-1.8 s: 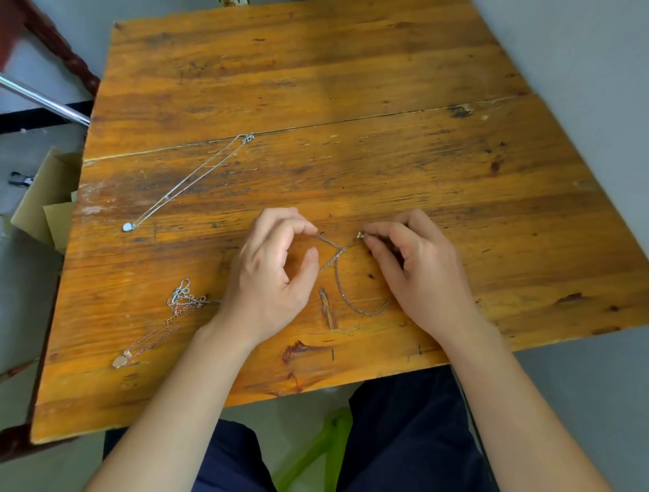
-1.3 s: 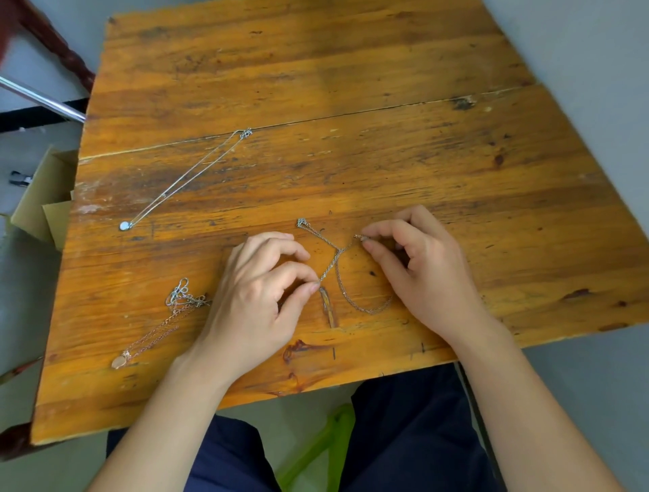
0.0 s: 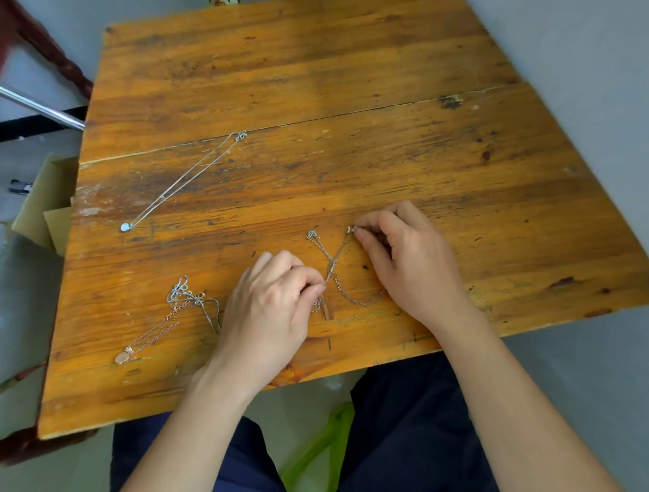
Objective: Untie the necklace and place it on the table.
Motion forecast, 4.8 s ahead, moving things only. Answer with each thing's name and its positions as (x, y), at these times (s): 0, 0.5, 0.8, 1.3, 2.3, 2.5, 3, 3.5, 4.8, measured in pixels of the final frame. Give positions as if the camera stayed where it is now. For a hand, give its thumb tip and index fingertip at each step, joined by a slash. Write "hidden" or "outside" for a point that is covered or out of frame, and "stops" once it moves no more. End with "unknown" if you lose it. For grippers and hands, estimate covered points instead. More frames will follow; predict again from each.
thin necklace with butterfly pendant: (328, 274) (309, 288) (299, 295) (305, 290) (310, 290) (312, 290) (340, 290) (339, 292) (348, 298)
thin necklace with flower pendant: (343, 284) (328, 280) (318, 274) (320, 271) (344, 278) (346, 278) (349, 286) (355, 288) (355, 307)
left hand: (318, 285)/(317, 286) (290, 297)/(290, 301) (276, 304)/(276, 308) (291, 287)/(295, 283) (285, 298)/(290, 293) (287, 300)/(291, 295) (337, 272)/(338, 263) (339, 326)/(341, 325) (335, 287)/(331, 282)
right hand: (363, 230)/(362, 221) (359, 233)/(361, 225) (394, 208)/(399, 208) (325, 287)/(325, 277) (384, 279)/(387, 275) (386, 278)/(387, 275) (381, 287)/(380, 280) (379, 278)/(380, 271) (386, 306)/(383, 297)

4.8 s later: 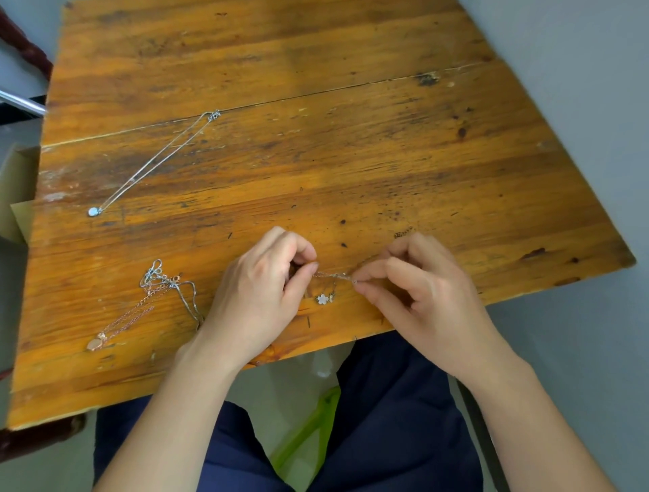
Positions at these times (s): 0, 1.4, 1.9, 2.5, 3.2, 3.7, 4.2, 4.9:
thin necklace with butterfly pendant: (327, 275) (315, 248) (315, 248) (307, 258) (314, 265) (310, 256) (313, 258) (319, 264)
thin necklace with flower pendant: (334, 284) (321, 252) (324, 253) (323, 261) (320, 260) (313, 255) (316, 257) (323, 261)
left hand: (313, 265)/(309, 260) (314, 239)/(323, 245) (310, 241)/(318, 249) (297, 251)/(303, 244) (311, 268)/(321, 267) (307, 259)/(315, 257) (309, 266)/(319, 260) (311, 269)/(327, 258)
right hand: (364, 281)/(361, 273) (329, 261)/(330, 217) (336, 245)/(327, 256) (320, 267)/(310, 265) (331, 257)/(326, 263) (341, 251)/(342, 233) (325, 269)/(319, 259) (332, 260)/(332, 261)

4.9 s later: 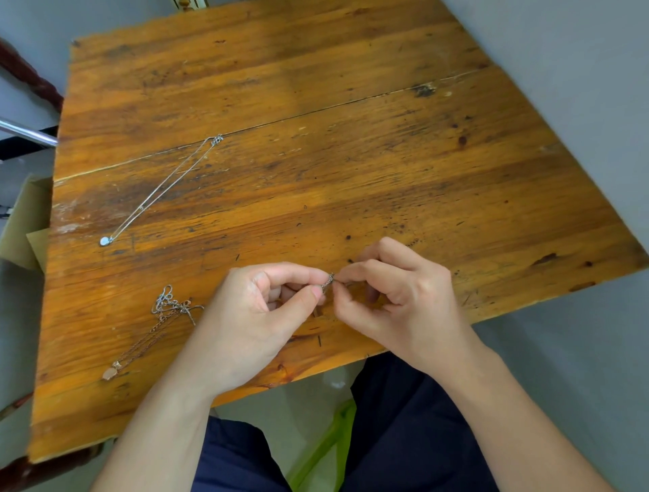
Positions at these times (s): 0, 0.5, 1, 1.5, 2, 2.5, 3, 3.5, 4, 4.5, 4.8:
thin necklace with butterfly pendant: (327, 283) (310, 267) (328, 282) (338, 276) (324, 226) (311, 220) (322, 206) (334, 226) (344, 227) (343, 247) (356, 238)
thin necklace with flower pendant: (331, 280) (342, 275) (341, 282) (341, 276) (305, 250) (294, 251) (313, 235) (329, 258) (336, 274) (323, 267) (337, 260)
left hand: (319, 289)/(334, 278) (288, 266)/(300, 255) (321, 290)/(326, 280) (338, 282)/(343, 281) (288, 260)/(283, 259) (271, 245)/(252, 245) (278, 222)/(259, 199) (301, 251)/(326, 227) (332, 260)/(342, 255) (288, 240)/(304, 243) (314, 235)/(321, 216)
right hand: (339, 279)/(339, 279) (350, 283)/(353, 291) (350, 281)/(348, 289) (343, 280)/(345, 283) (360, 206)/(364, 211) (354, 208)/(359, 217) (373, 192)/(395, 184) (364, 194)/(383, 175) (356, 196)/(376, 175) (376, 191)/(397, 180) (372, 182)/(400, 168)

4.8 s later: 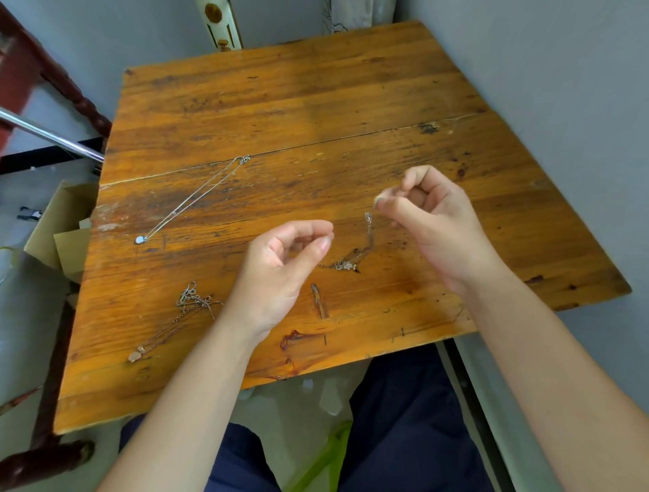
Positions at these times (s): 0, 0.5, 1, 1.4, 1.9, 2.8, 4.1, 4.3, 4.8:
thin necklace with butterfly pendant: (363, 246) (356, 234) (340, 231) (331, 231) (320, 208) (321, 222) (301, 247) (296, 302) (300, 303)
thin necklace with flower pendant: (346, 265) (346, 269) (344, 273) (346, 272) (350, 244) (323, 282) (369, 236) (377, 247) (393, 269)
left hand: (327, 243)/(334, 226) (360, 216)/(362, 202) (328, 218)/(333, 219) (314, 215)/(317, 221) (261, 190)/(256, 194) (289, 183)/(317, 208) (247, 182)/(291, 190) (252, 214)/(285, 218) (286, 230)/(284, 279)
right hand: (380, 200)/(403, 189) (369, 202)/(399, 173) (353, 235)/(368, 201) (346, 227)/(350, 251) (401, 216)/(400, 223) (348, 214)/(336, 223) (432, 206)/(411, 213) (478, 197)/(472, 198) (416, 224)/(403, 209)

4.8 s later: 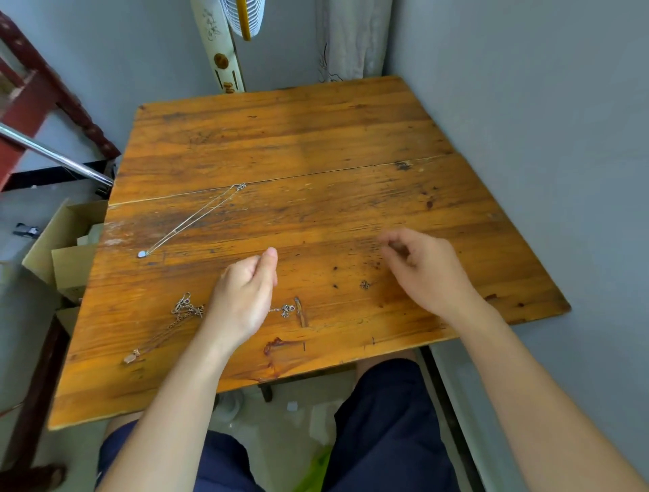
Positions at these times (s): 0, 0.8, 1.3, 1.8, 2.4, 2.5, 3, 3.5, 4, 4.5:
thin necklace with butterfly pendant: (282, 309) (283, 235) (301, 222) (288, 213) stops
thin necklace with flower pendant: (365, 284) (361, 269) (361, 269) (361, 269) (374, 266) (375, 266) (324, 237) (291, 257) stops
silver necklace with pale blue pendant: (191, 308) (191, 308) (191, 308) (191, 308) (191, 308) (191, 308) (191, 308) (191, 308) (191, 308) (208, 324)
rose gold necklace with pink pendant: (158, 338) (158, 338) (158, 338) (158, 338) (158, 338) (158, 338) (158, 338) (158, 338) (158, 338) (145, 345)
left hand: (273, 247)/(270, 289) (224, 182)/(244, 211) (251, 220)/(232, 226) (245, 201)/(221, 191) (357, 260)/(352, 247) (355, 260)/(352, 253) (288, 248)/(289, 248) (203, 265)/(201, 248) (179, 341)/(173, 331) (175, 349)/(174, 350)
right hand: (385, 246)/(375, 233) (311, 254)/(314, 276) (351, 211)/(341, 219) (332, 196)/(327, 190) (399, 271)/(400, 255) (400, 272)/(400, 265) (359, 236)/(357, 220) (312, 274)/(310, 255) (244, 321)/(248, 315) (283, 304)/(288, 292)

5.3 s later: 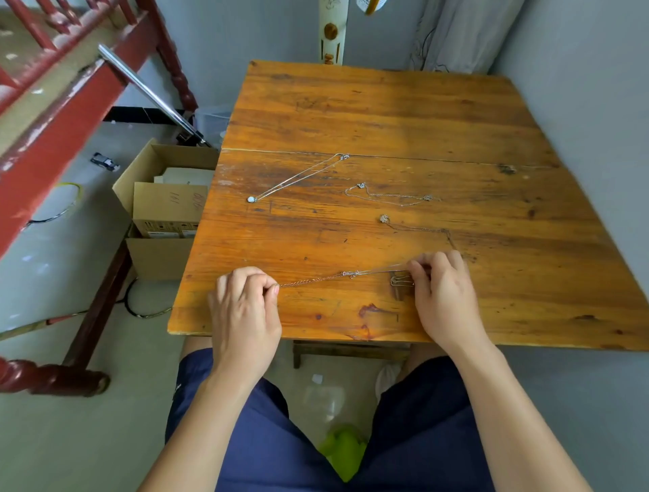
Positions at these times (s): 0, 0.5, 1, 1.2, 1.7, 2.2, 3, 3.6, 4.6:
silver necklace with pale blue pendant: (377, 271) (381, 275) (376, 258) (358, 265) (365, 267) (359, 270) (342, 251) (346, 251) (371, 259)
rose gold necklace with pink pendant: (309, 280) (309, 280) (291, 248) (284, 254) (287, 250) (254, 249) (251, 240) (259, 237) (264, 244)
left hand: (270, 292)/(271, 292) (267, 280)/(267, 281) (243, 249)/(246, 250) (241, 249)/(242, 253) (248, 253)/(244, 254) (320, 257)/(318, 243) (319, 250)/(326, 249) (301, 235)/(305, 231) (334, 256)/(338, 246)
right hand: (416, 265)/(417, 265) (415, 264)/(413, 253) (408, 246)/(398, 235) (402, 235)/(385, 234) (390, 245)/(398, 256) (367, 311)/(366, 308) (327, 271)/(324, 252) (357, 270)/(353, 267) (387, 235)/(381, 242)

